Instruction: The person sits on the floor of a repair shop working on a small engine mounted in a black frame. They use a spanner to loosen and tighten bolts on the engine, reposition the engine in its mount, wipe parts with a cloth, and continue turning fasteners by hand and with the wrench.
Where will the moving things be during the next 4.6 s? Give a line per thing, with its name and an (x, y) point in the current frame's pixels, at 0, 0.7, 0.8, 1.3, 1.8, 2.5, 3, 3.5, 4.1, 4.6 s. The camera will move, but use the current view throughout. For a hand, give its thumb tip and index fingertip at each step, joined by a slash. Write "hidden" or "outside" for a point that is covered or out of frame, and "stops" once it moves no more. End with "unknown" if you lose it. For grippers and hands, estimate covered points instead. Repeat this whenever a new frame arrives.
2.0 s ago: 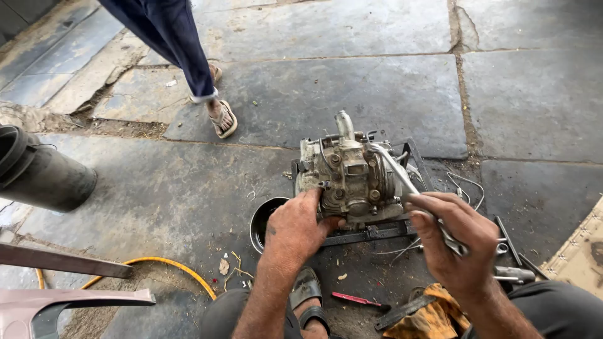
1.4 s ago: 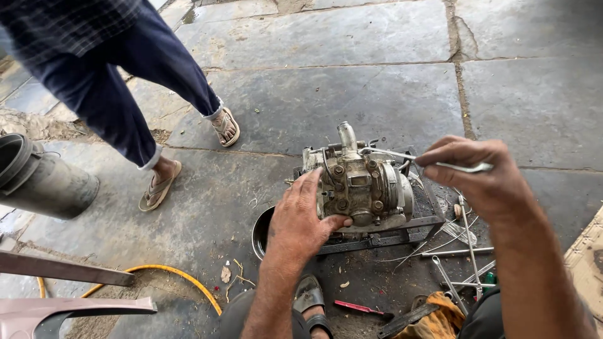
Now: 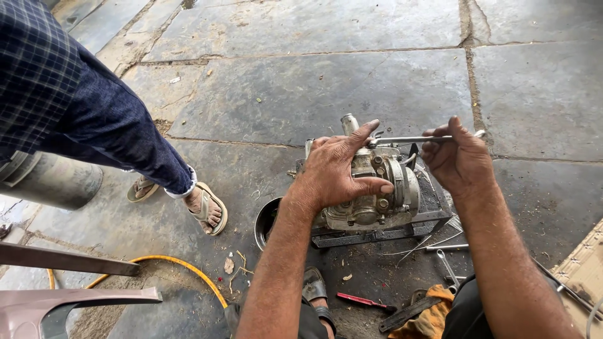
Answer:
long silver ring spanner: (427, 139) (444, 126) (427, 130) (419, 122) (414, 120) (389, 130) (403, 133) (382, 99) (415, 131) (411, 134)
left hand: (388, 199)/(374, 121) (394, 192)/(375, 118) (394, 191)/(376, 118) (347, 196)/(330, 131) (351, 202)/(336, 131) (355, 198)/(335, 134) (353, 202)/(339, 145) (355, 196)/(322, 121) (356, 198)/(337, 132) (355, 200)/(341, 140)
right hand: (459, 118)/(442, 133) (441, 121)/(438, 122) (444, 117)/(434, 126) (418, 117)/(411, 117) (417, 117)/(411, 120) (376, 134)/(368, 131) (398, 131)/(388, 136) (382, 112)/(377, 102) (383, 144)/(360, 135) (381, 148)/(372, 146)

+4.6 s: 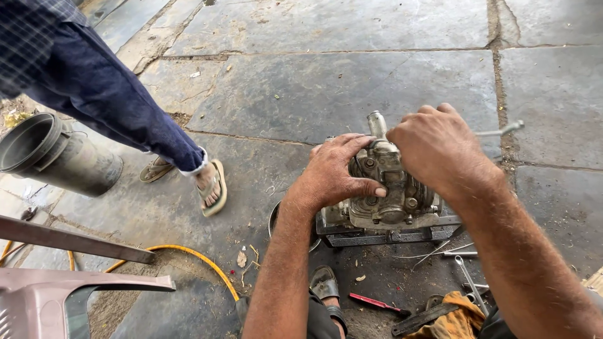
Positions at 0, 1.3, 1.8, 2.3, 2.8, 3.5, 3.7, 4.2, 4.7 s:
long silver ring spanner: (447, 137) (445, 126) (447, 123) (449, 123) (434, 126) (426, 127) (425, 124) (415, 123) (417, 116)
right hand: (413, 149)/(403, 147) (445, 91)/(467, 112) (440, 91)/(468, 113) (438, 99)/(465, 106) (434, 108)/(443, 105) (456, 103)/(439, 113) (453, 100)/(440, 119) (448, 92)/(426, 103) (451, 80)/(434, 100)

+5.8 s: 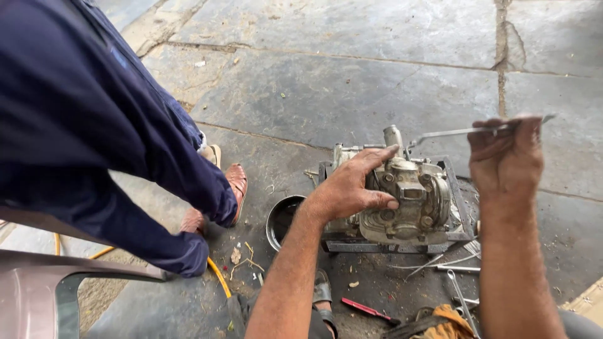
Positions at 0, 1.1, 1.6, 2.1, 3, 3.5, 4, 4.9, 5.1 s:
long silver ring spanner: (476, 130) (430, 154) (424, 155) (435, 134) (440, 126) (421, 140) (418, 147) (415, 153) (410, 152)
left hand: (397, 211)/(395, 146) (394, 215)/(390, 156) (396, 215)/(392, 156) (400, 208)/(393, 144) (396, 211)/(387, 143) (395, 212)/(389, 149) (395, 214)/(384, 154) (392, 213)/(386, 134) (393, 214)/(386, 137)
right hand: (530, 121)/(515, 137) (431, 157)/(423, 164) (454, 139)/(445, 143) (459, 115)/(450, 113) (465, 87)/(453, 92) (422, 115)/(410, 116) (339, 132)/(340, 125) (437, 143)/(434, 134) (423, 162)/(412, 145)

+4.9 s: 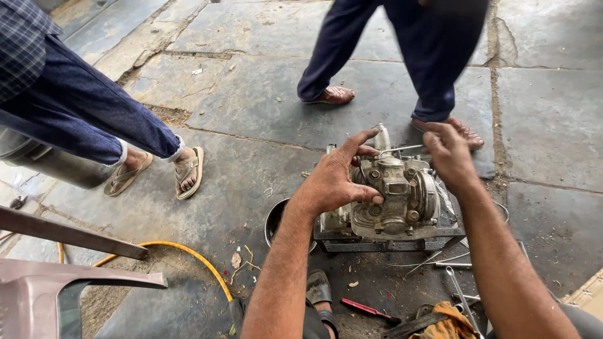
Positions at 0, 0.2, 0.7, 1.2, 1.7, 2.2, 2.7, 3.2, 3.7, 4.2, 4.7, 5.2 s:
long silver ring spanner: (407, 148) (402, 147) (427, 146) (453, 143) (417, 144) (446, 139) (445, 147) (444, 147) (439, 148) (440, 137) (433, 136) (426, 138)
left hand: (383, 206)/(375, 128) (383, 208)/(375, 131) (384, 209)/(372, 135) (389, 215)/(377, 137) (387, 216)/(368, 130) (390, 213)/(376, 145) (392, 208)/(377, 145) (391, 210)/(381, 150) (392, 209)/(383, 147) (393, 207)/(381, 150) (389, 208)/(381, 151) (385, 212)/(372, 150)
right hand: (428, 137)/(426, 128) (415, 157)/(404, 140) (445, 147)/(444, 140) (451, 133)/(443, 131) (403, 140)/(397, 140) (443, 142)/(438, 135) (457, 143)/(455, 143) (456, 144)/(451, 144) (451, 147)/(450, 147) (454, 125)/(440, 125) (426, 133)/(423, 126) (404, 139)/(398, 141)

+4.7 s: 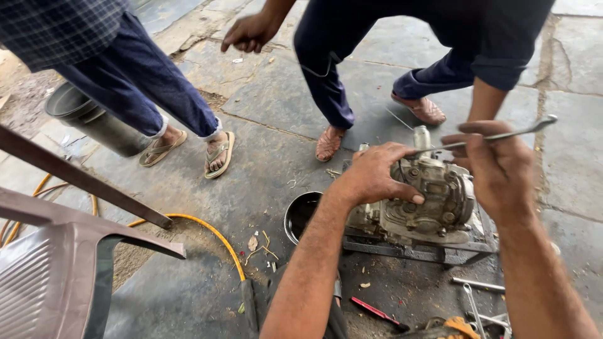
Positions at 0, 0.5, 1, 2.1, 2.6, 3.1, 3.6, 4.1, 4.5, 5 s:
long silver ring spanner: (479, 139) (470, 140) (430, 138) (565, 206) (551, 194) (535, 189) (556, 194) (547, 177) (476, 167) (466, 147)
left hand: (421, 208)/(418, 152) (416, 210)/(410, 149) (417, 204)/(407, 147) (414, 166)/(410, 157) (412, 163)/(408, 157) (415, 165)/(410, 158) (410, 159)/(407, 153) (399, 158)/(402, 156) (399, 154)/(405, 144) (404, 158)/(408, 151)
right hand: (472, 135)/(468, 128) (447, 139)/(440, 141) (410, 144)/(409, 141) (557, 198)/(545, 195) (548, 184)/(535, 182) (538, 177)/(525, 178) (565, 184)/(549, 187) (565, 170)/(556, 166) (471, 168)/(466, 158) (478, 145)/(472, 134)

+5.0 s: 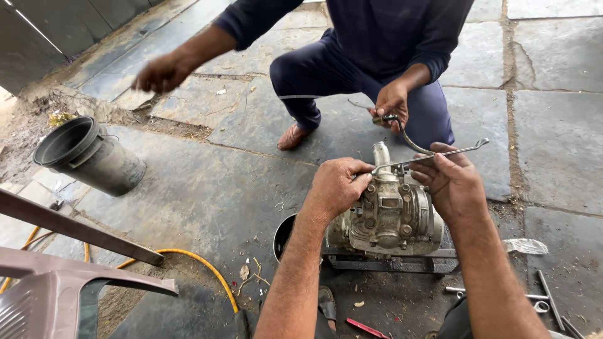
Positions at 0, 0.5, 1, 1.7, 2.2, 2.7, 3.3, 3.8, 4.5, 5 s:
long silver ring spanner: (430, 157) (427, 163) (365, 161) (440, 149) (430, 156) (432, 163) (437, 162) (437, 162) (448, 155) (503, 169)
left hand: (369, 175)/(373, 168) (370, 177)/(370, 172) (364, 176)/(365, 172) (363, 177)/(371, 155) (366, 178)/(371, 163) (365, 180)/(373, 170) stops
right hand: (440, 155)/(433, 145) (425, 154)/(416, 156) (358, 164)/(365, 168) (443, 143)/(437, 144) (449, 145)/(436, 148) (440, 155)/(436, 156) (437, 154)/(433, 154) (434, 154)/(433, 156) (485, 147)/(461, 152) (548, 166)/(522, 164)

